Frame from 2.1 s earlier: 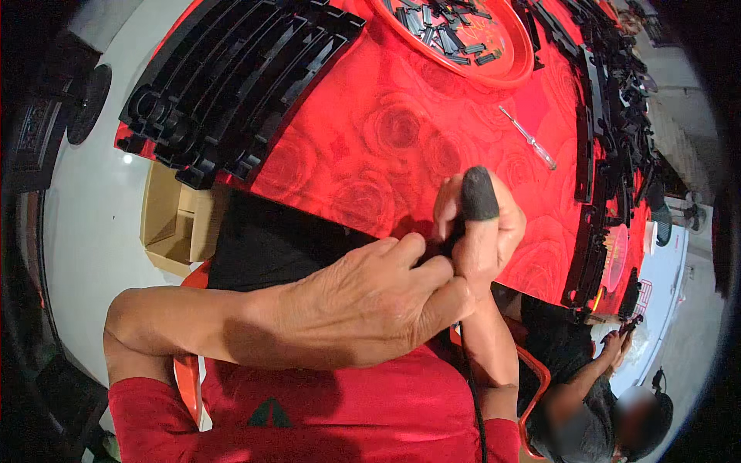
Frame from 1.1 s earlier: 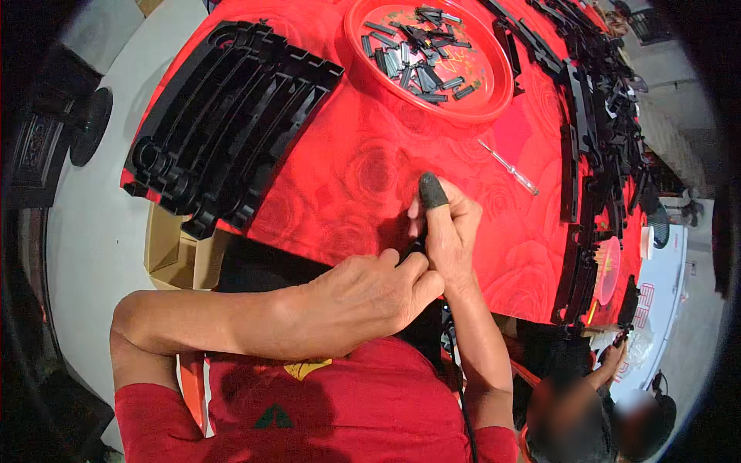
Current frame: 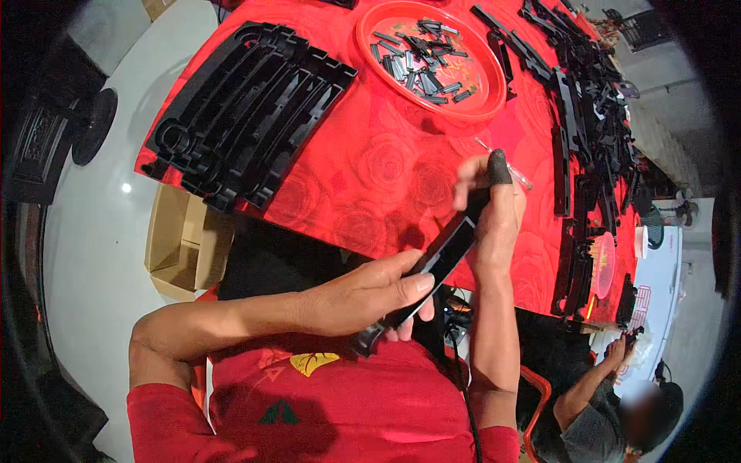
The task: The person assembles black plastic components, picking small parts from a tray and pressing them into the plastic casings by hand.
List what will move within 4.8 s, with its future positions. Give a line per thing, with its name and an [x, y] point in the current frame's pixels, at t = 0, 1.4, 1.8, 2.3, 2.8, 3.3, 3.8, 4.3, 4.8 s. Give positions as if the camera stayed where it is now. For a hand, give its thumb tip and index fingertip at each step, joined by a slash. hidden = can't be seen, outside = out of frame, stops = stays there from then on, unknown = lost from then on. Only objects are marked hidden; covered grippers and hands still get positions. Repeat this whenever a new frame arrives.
long black plastic casing: [431, 269] [365, 291] [367, 296] [367, 297] [370, 301] [425, 282] [419, 253] [376, 247] [146, 73]
left hand: [434, 276]/[429, 294] [406, 200]/[411, 251] [391, 197]/[406, 253] [389, 200]/[407, 259] [400, 206]/[413, 259] [419, 282]/[415, 309] [414, 295]/[407, 246] [376, 282]/[369, 237] [145, 84]/[146, 85]
right hand: [499, 155]/[462, 171] [362, 323]/[387, 240] [352, 339]/[360, 269] [351, 342]/[359, 291] [354, 344]/[366, 309] [395, 301]/[466, 262] [439, 291]/[453, 248] [423, 285]/[440, 246] [411, 259]/[408, 252]

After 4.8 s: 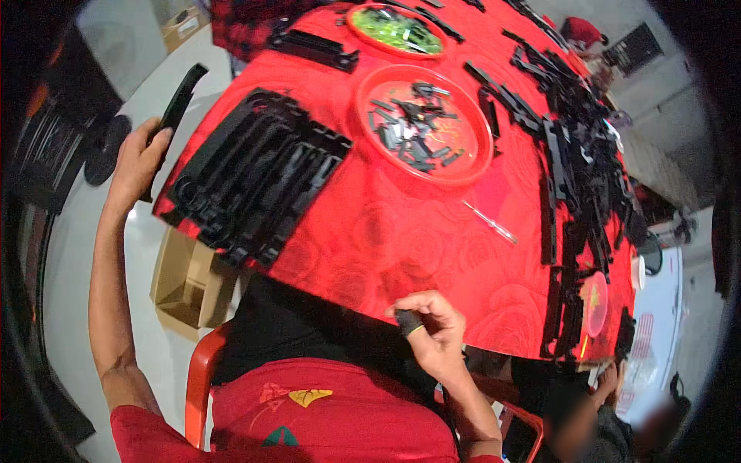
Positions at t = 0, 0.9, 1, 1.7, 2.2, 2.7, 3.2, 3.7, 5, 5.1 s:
long black plastic casing: [169, 123] [196, 154] stops
long black plastic casing: [548, 220] [550, 215] [550, 218] [534, 254] [443, 282] [416, 307] [396, 287] [398, 296] [404, 310] [405, 310]
left hand: [167, 130]/[167, 129] [178, 139]/[188, 132] [177, 136]/[187, 128] [164, 133]/[176, 125] [273, 274]/[274, 236] [409, 314]/[430, 293] [390, 316]/[410, 281] [384, 320]/[410, 290] [377, 332]/[385, 315] [381, 331]/[391, 316]
right hand: [402, 315]/[399, 309] [534, 256]/[544, 242] [546, 247]/[558, 235] [551, 284]/[538, 272] [461, 314]/[446, 297] [412, 363]/[407, 335] [474, 176]/[473, 164] [440, 110]/[435, 94] [443, 334]/[432, 308] [436, 336]/[425, 305]

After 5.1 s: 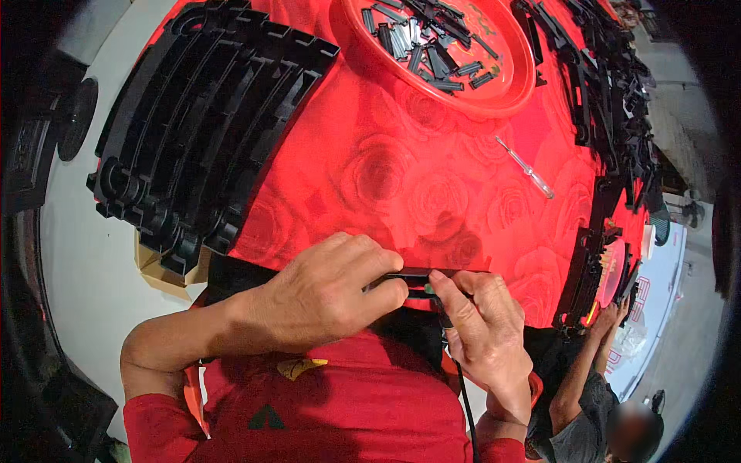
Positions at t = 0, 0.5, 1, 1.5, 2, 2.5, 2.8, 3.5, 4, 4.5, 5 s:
long black plastic casing: [410, 285] [411, 284] [411, 288] [412, 291] [411, 290] [416, 293] [416, 293] [417, 291] [420, 299] stops
small green level vial: [430, 288] [423, 290] [427, 294] [432, 297] [429, 292] [428, 296] [427, 296] [425, 297] [428, 304] hidden hidden
left hand: [378, 306]/[392, 291] [380, 302]/[403, 287] [377, 304]/[402, 289] [380, 302]/[404, 288] [381, 303]/[411, 290] [377, 310]/[407, 296] [376, 313]/[405, 296] [380, 315]/[402, 301] [383, 320]/[402, 305] [383, 311]/[410, 298] [389, 318]/[420, 304]
right hand: [447, 312]/[436, 279] [440, 307]/[439, 291] [454, 317]/[454, 296] [453, 321]/[462, 297] [454, 312]/[461, 290] [460, 323]/[463, 301] [445, 325]/[449, 298] [449, 323]/[439, 296] [456, 333]/[442, 307] [447, 341]/[430, 311] [452, 319]/[454, 286]

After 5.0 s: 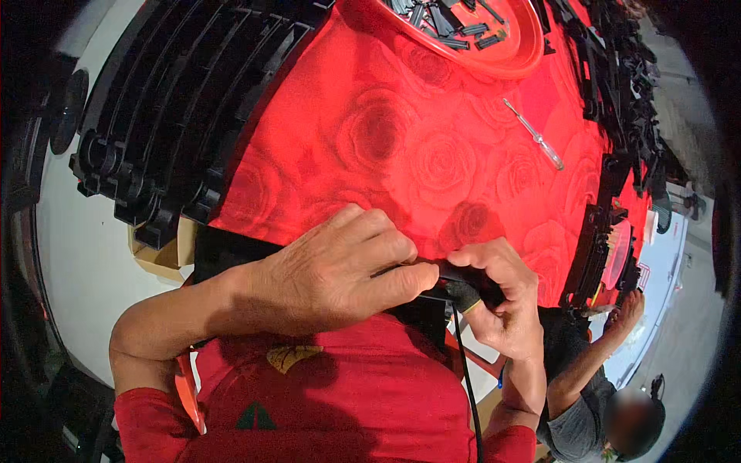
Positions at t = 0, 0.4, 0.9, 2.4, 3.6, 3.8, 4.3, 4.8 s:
long black plastic casing: [423, 278] [425, 268] [435, 264] [414, 238] [415, 208] [417, 212] [419, 212] [416, 220]
left hand: [391, 293]/[425, 278] [386, 281]/[432, 261] [385, 273]/[433, 253] [400, 252]/[399, 216] [399, 213]/[383, 191] [395, 217]/[396, 195] [400, 212]/[404, 188] [401, 222]/[415, 186]
right hand: [459, 295]/[462, 259] [459, 288]/[455, 257] [464, 292]/[471, 253] [456, 264]/[453, 231] [425, 390]/[442, 344] [435, 409]/[455, 371] [488, 342]/[510, 292] [459, 242]/[454, 204]

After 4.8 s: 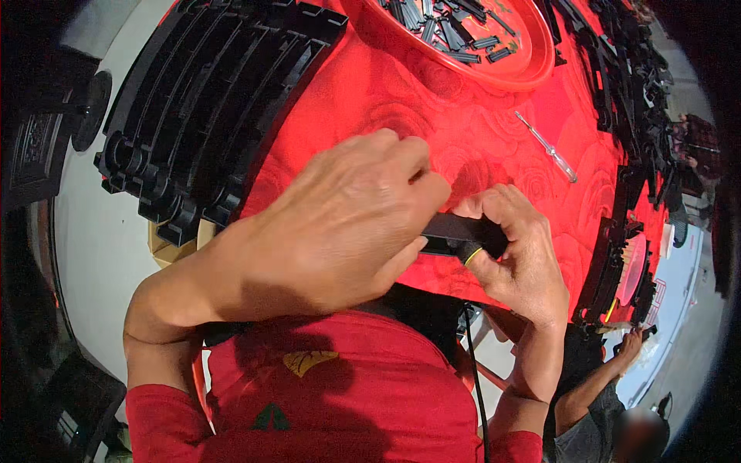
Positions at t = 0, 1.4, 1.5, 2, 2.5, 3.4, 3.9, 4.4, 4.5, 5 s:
long black plastic casing: [428, 230] [437, 246] [438, 241] [439, 244] [449, 254] [446, 261] [450, 261] [452, 272] stops
left hand: [413, 232]/[427, 197] [421, 276]/[439, 237] [407, 267]/[429, 249] [407, 266]/[437, 256] [406, 259]/[434, 245] [410, 267]/[432, 256] [409, 274]/[439, 258] [402, 279]/[436, 263] [397, 283]/[435, 268] [401, 280]/[433, 269]
right hand: [471, 253]/[466, 216] [490, 271]/[484, 231] [495, 275]/[486, 235] [485, 285]/[472, 260] [483, 290]/[472, 266] [477, 286]/[474, 247] [472, 281]/[466, 251] [494, 295]/[491, 262] [480, 297]/[488, 268] [474, 292]/[477, 271]

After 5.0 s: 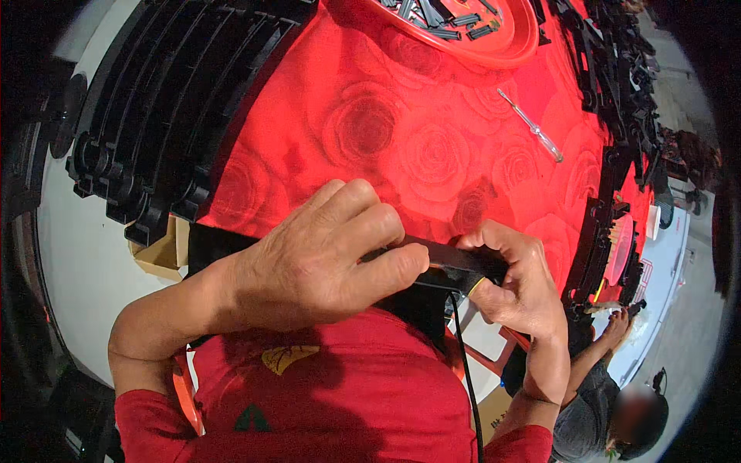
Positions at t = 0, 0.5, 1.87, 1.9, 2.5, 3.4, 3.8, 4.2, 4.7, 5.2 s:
long black plastic casing: [431, 260] [413, 244] [425, 263] [425, 263] [434, 274] [456, 259] [433, 245] [419, 248] [415, 259] [418, 260]
left hand: [381, 268]/[414, 255] [363, 257]/[401, 222] [390, 267]/[399, 244] [389, 271]/[397, 248] [407, 279]/[406, 254] [429, 257]/[428, 229] [395, 257]/[410, 244] [390, 260]/[395, 243] [378, 279]/[395, 257] [381, 275]/[399, 256]
right hand: [459, 277]/[461, 255] [467, 282]/[477, 240] [461, 294]/[463, 285] [463, 297]/[463, 288] [457, 302]/[466, 297] [464, 277]/[475, 267] [457, 280]/[452, 258] [455, 286]/[466, 258] [454, 294]/[461, 268] [459, 297]/[467, 270]

